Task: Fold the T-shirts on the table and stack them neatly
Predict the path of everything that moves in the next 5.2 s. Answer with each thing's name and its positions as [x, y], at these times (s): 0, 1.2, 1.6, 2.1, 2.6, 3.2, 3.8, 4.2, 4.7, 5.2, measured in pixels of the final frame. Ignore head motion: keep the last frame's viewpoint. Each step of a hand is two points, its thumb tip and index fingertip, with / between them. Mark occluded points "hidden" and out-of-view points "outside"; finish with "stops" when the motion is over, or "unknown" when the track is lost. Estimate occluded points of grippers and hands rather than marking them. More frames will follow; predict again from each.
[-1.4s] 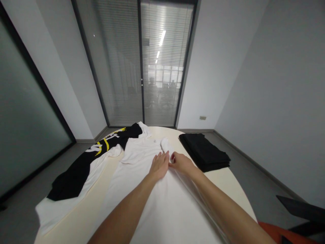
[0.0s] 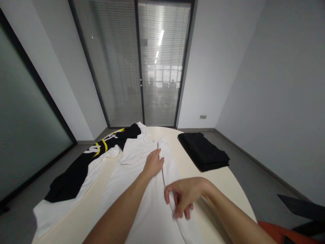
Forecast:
white T-shirt: [150, 190] [152, 186] [151, 182] [149, 178] [149, 177] [149, 178] [146, 179] [147, 177] [148, 173] [147, 174]
left hand: [162, 158]/[161, 149] [160, 158]/[160, 151] [160, 159]/[160, 151] [160, 158]/[160, 150] [162, 158]/[160, 149] [147, 145]/[145, 140] [130, 143]/[132, 139] [133, 137]/[135, 135] [138, 138]/[139, 131] [133, 140]/[134, 137]
right hand: [179, 227]/[169, 207] [169, 170]/[166, 169] [171, 142]/[170, 141] [167, 136]/[166, 137] [166, 136]/[166, 135] [159, 145]/[159, 143] [159, 146]/[159, 144] [157, 145]/[161, 142] [158, 141]/[162, 137] [159, 140]/[161, 138]

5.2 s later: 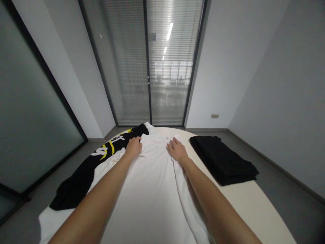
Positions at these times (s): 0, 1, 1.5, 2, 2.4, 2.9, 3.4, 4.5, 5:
white T-shirt: [155, 182] [158, 196] [158, 197] [159, 198] [159, 198] [160, 198] [160, 201] [160, 202] [158, 195]
left hand: [140, 143]/[141, 139] outside outside outside outside outside outside outside/[206, 240] [136, 167]/[136, 158]
right hand: [168, 144]/[170, 142] [183, 172]/[178, 166] [183, 172]/[178, 166] [188, 168]/[192, 169] [192, 169]/[193, 171] [189, 173]/[188, 169] [179, 177]/[174, 175] [177, 186]/[174, 168] [160, 176]/[159, 165]

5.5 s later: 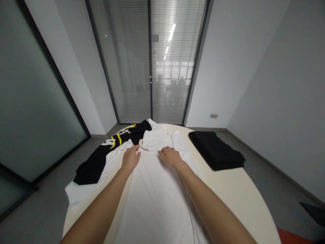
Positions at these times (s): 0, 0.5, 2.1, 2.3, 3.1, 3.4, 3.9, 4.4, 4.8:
white T-shirt: [160, 176] [162, 179] [163, 172] [165, 171] [168, 168] [170, 166] [170, 166] [171, 174] [172, 173]
left hand: [139, 152]/[139, 146] [140, 155]/[141, 150] [145, 165]/[148, 160] [152, 163]/[153, 160] [160, 171]/[164, 160] [161, 172]/[162, 159] [162, 173]/[162, 160] [161, 174]/[161, 164] [164, 175]/[163, 164]
right hand: [159, 151]/[162, 154] [163, 154]/[162, 154] [155, 142]/[155, 140] [157, 142]/[159, 135] [157, 135]/[159, 133] [162, 129]/[162, 130] [158, 133]/[158, 128] [166, 147]/[168, 142] [163, 143]/[167, 137]

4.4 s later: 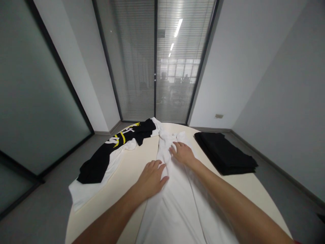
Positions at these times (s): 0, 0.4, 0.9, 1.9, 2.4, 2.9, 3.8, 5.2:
white T-shirt: [176, 176] [177, 175] [179, 173] [180, 166] [181, 173] [182, 169] [184, 170] [185, 171]
left hand: [167, 177]/[166, 166] [169, 177]/[168, 165] [170, 177]/[169, 165] [158, 176]/[159, 176] [165, 178]/[169, 173] [159, 175]/[157, 173] [160, 171]/[162, 173] [167, 175]/[169, 177]
right hand: [171, 148]/[173, 143] [168, 144]/[172, 137] [171, 145]/[173, 140] [172, 137]/[174, 137] [175, 171]/[168, 164] [172, 189]/[164, 179] [153, 226]/[150, 223] [181, 195]/[175, 191]

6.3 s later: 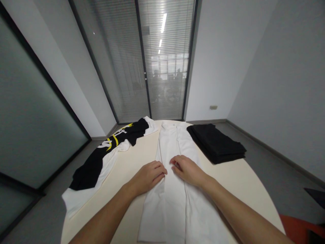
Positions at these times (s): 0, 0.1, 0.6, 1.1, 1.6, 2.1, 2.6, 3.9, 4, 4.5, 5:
white T-shirt: [177, 165] [177, 165] [177, 166] [177, 166] [178, 168] [178, 168] [178, 168] [179, 170] [179, 171] [181, 182] [181, 182]
left hand: [164, 175]/[167, 177] [165, 176]/[169, 177] [156, 191]/[164, 194] [160, 201]/[168, 204] [163, 206]/[172, 210] [172, 230]/[177, 228] [178, 227]/[181, 215] [157, 169]/[155, 173] [157, 169]/[155, 171] [158, 168]/[158, 168] [159, 168]/[160, 159]
right hand: [175, 167]/[171, 165] [175, 166]/[171, 164] [175, 167]/[171, 165] [175, 167]/[171, 166] [175, 169]/[171, 167] [175, 169]/[172, 167] [175, 167]/[171, 164] [174, 173]/[169, 163] [175, 175]/[169, 164] [182, 202]/[170, 182] [179, 196]/[169, 170]

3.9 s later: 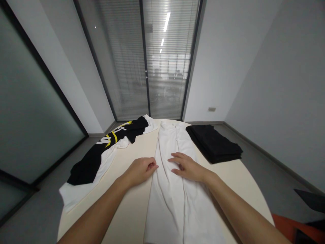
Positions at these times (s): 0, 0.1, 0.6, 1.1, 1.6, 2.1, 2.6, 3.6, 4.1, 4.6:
white T-shirt: [178, 168] [178, 169] [179, 180] [179, 180] [178, 176] [177, 173] [177, 171] [177, 171] [178, 175] [181, 179]
left hand: [157, 167]/[154, 170] [156, 166]/[154, 169] [157, 165]/[157, 165] [158, 165]/[159, 157] [160, 165]/[160, 155] [160, 167]/[160, 155] [170, 184]/[173, 184] [184, 226]/[193, 197] [180, 240]/[183, 238] outside
right hand: [173, 171]/[168, 161] [174, 173]/[168, 162] [180, 199]/[169, 179] [178, 193]/[168, 168] [169, 144]/[172, 138] [166, 138]/[170, 138] [168, 142]/[171, 144] [170, 141]/[169, 139] [180, 146]/[178, 144] [181, 158]/[178, 150]

